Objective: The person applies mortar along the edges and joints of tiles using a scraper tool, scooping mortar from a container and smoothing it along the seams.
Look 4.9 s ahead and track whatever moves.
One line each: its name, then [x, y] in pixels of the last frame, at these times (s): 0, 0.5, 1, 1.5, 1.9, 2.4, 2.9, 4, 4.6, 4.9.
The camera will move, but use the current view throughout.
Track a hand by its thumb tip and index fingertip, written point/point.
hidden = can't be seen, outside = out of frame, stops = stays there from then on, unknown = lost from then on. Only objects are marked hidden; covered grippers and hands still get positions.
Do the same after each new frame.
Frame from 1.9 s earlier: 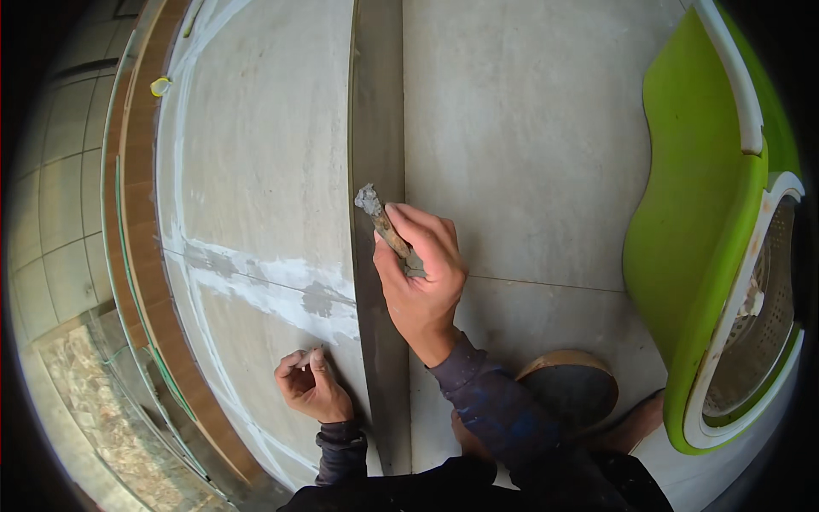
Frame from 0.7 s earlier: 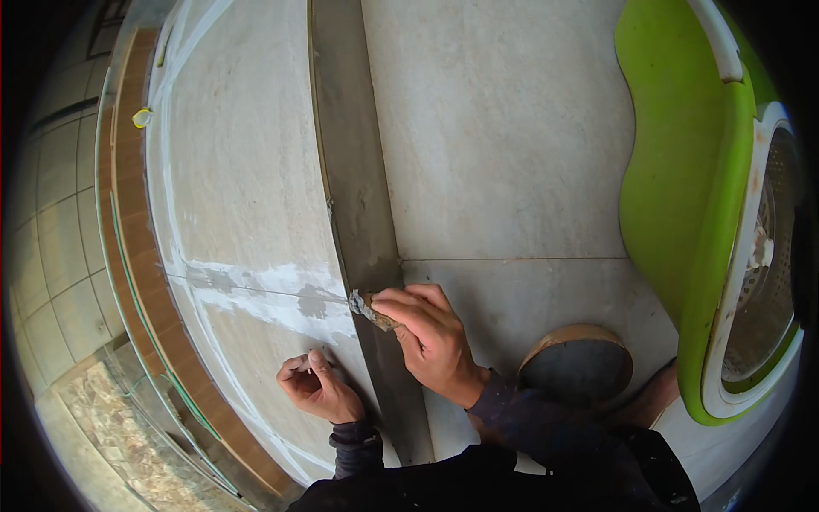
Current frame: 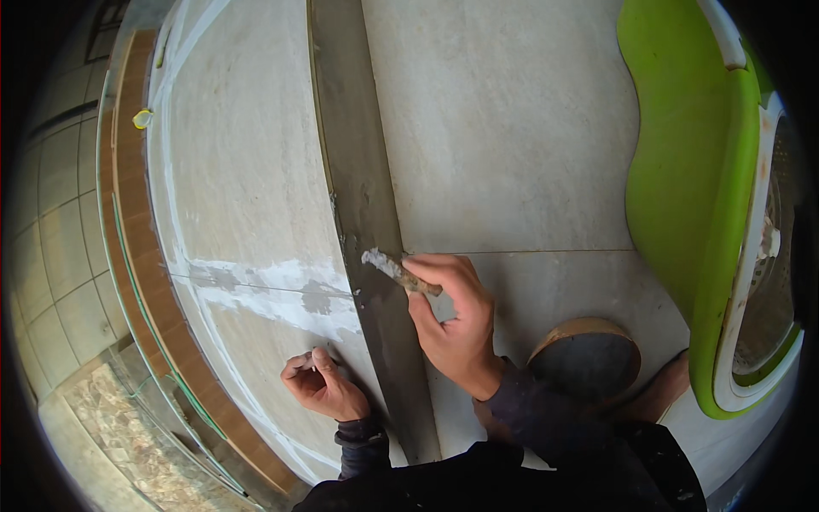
small mortar-covered scraper with wooden grip: [398, 271] [383, 330] [381, 322] [397, 267] [440, 260] [423, 245] [430, 269] [353, 167] [390, 136] [387, 118]
right hand: [410, 298]/[400, 272] [415, 328]/[392, 312] [401, 334]/[390, 314] [407, 288]/[408, 262] [431, 286]/[437, 256] [429, 255]/[426, 231] [442, 279]/[431, 260] [366, 187]/[361, 156] [399, 145]/[396, 125] [394, 121]/[387, 99]

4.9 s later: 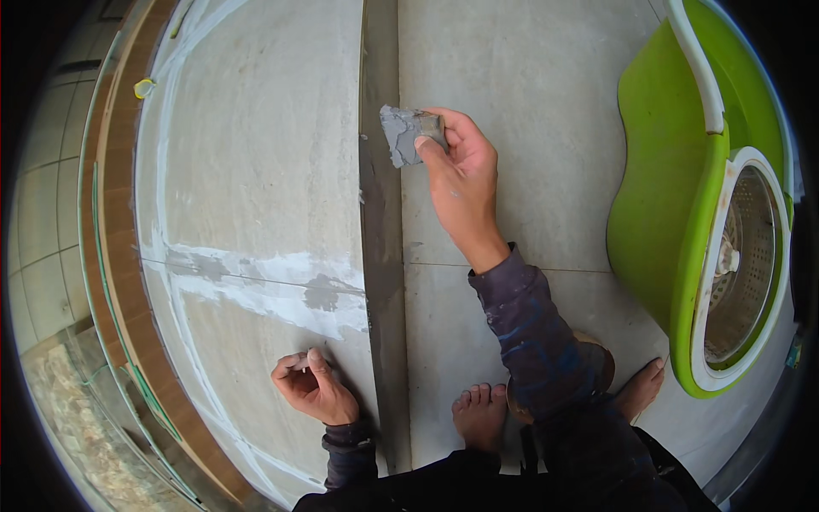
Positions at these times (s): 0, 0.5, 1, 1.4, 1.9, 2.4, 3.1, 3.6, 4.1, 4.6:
small mortar-covered scraper with wooden grip: [412, 133] [393, 186] [398, 121] [392, 208] [411, 219] [391, 247] [379, 195] [401, 246] [405, 203] [402, 251]
right hand: [419, 137]/[415, 116] [398, 187]/[397, 160] [406, 128]/[398, 107] [405, 217]/[394, 197] [414, 232]/[415, 205] [392, 261]/[395, 231] [395, 216]/[393, 193] [398, 268]/[407, 240] [407, 234]/[409, 210] [397, 267]/[401, 241]

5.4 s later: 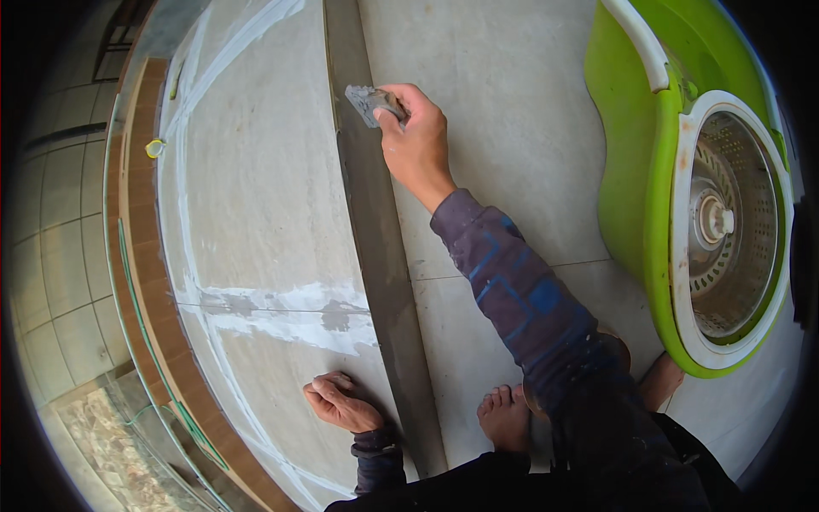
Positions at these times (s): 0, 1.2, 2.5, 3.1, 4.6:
small mortar-covered scraper with wooden grip: [375, 105] [346, 178] [371, 81] [385, 216] [340, 97]
left hand: [310, 384]/[333, 389] [310, 389]/[331, 394] [311, 388]/[333, 394] [245, 259]/[256, 262] [271, 108]/[268, 94]
right hand: [376, 116]/[374, 103] [347, 171]/[350, 158] [366, 98]/[372, 88] [387, 231]/[386, 209] [350, 108]/[345, 89]

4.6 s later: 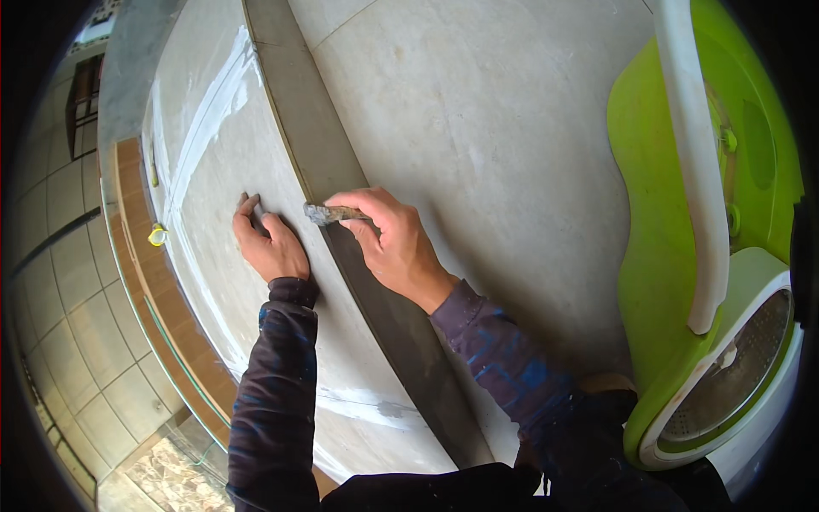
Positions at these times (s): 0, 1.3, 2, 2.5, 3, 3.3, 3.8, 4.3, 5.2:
small mortar-covered scraper with wooden grip: [337, 214] [374, 240] [368, 237] [397, 280] [358, 193] [315, 215] [331, 175] [421, 357] [520, 326]
right hand: [352, 221]/[339, 203] [378, 235]/[368, 228] [371, 233]/[363, 227] [401, 280]/[384, 271] [357, 195]/[358, 183] [313, 233]/[314, 203] [342, 184]/[331, 165] [426, 359]/[414, 340] [521, 327]/[516, 300]

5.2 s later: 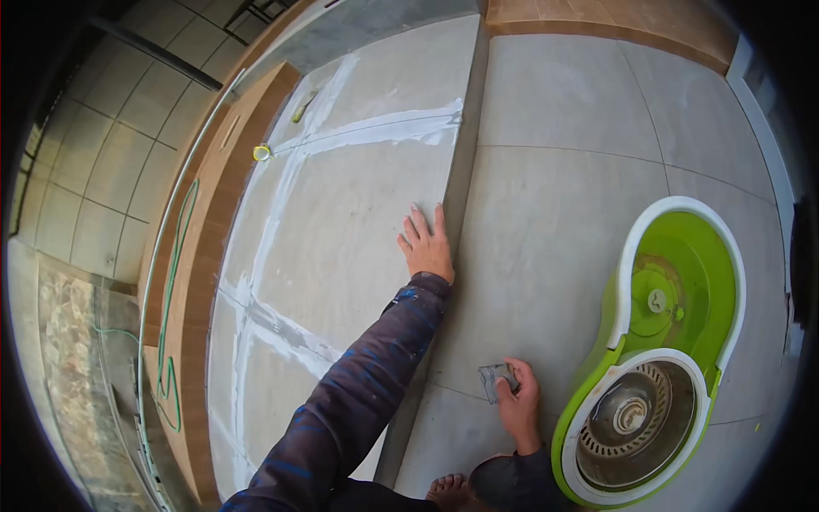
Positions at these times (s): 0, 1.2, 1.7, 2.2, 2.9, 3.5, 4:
small mortar-covered scraper with wooden grip: [499, 381] [492, 377] [497, 377] [492, 371] [476, 347] [479, 336] [472, 214]
left hand: [451, 257]/[435, 212] [437, 232]/[420, 192] [387, 191]/[380, 178] [395, 197]/[384, 184] [399, 200]/[389, 187] [399, 202]/[391, 187] [404, 206]/[395, 190]
right hand: [499, 382]/[505, 363] [494, 378]/[503, 360] [499, 381]/[508, 362] [495, 374]/[503, 355] [479, 351]/[481, 338] [484, 338]/[485, 327] [466, 217]/[472, 213]

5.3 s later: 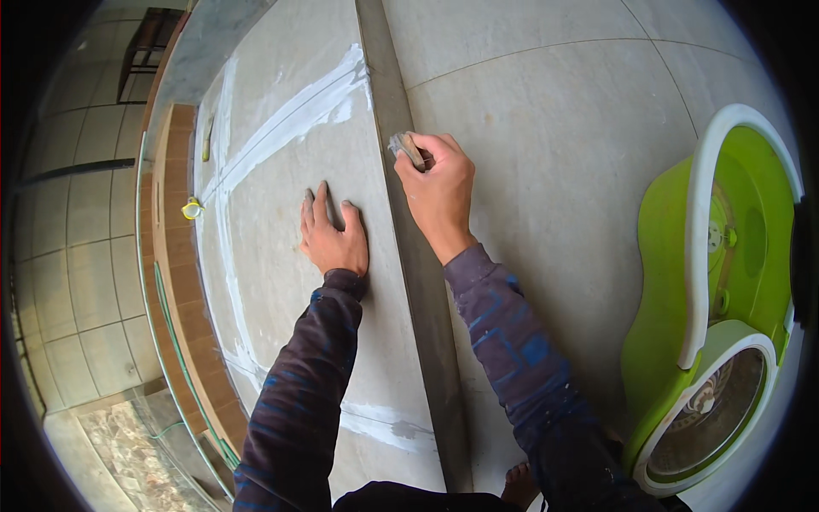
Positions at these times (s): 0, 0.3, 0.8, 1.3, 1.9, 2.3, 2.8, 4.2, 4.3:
small mortar-covered scraper with wooden grip: [409, 150] [407, 243] [468, 252] [390, 110] [380, 53] [395, 160] [375, 68] [403, 195] [408, 155]
left hand: [346, 205]/[321, 185] [348, 200]/[319, 177] [321, 116]/[305, 103] [323, 116]/[318, 102] [319, 121]/[313, 105] [313, 125]/[308, 108] [314, 122]/[311, 105] [306, 128]/[305, 111] [305, 128]/[304, 110]
right hand: [406, 159]/[410, 147] [405, 254]/[411, 235] [467, 259]/[476, 240] [388, 119]/[397, 112] [389, 56]/[385, 44] [406, 156]/[399, 143] [373, 77]/[381, 70] [410, 197]/[408, 174] [409, 173]/[411, 151]

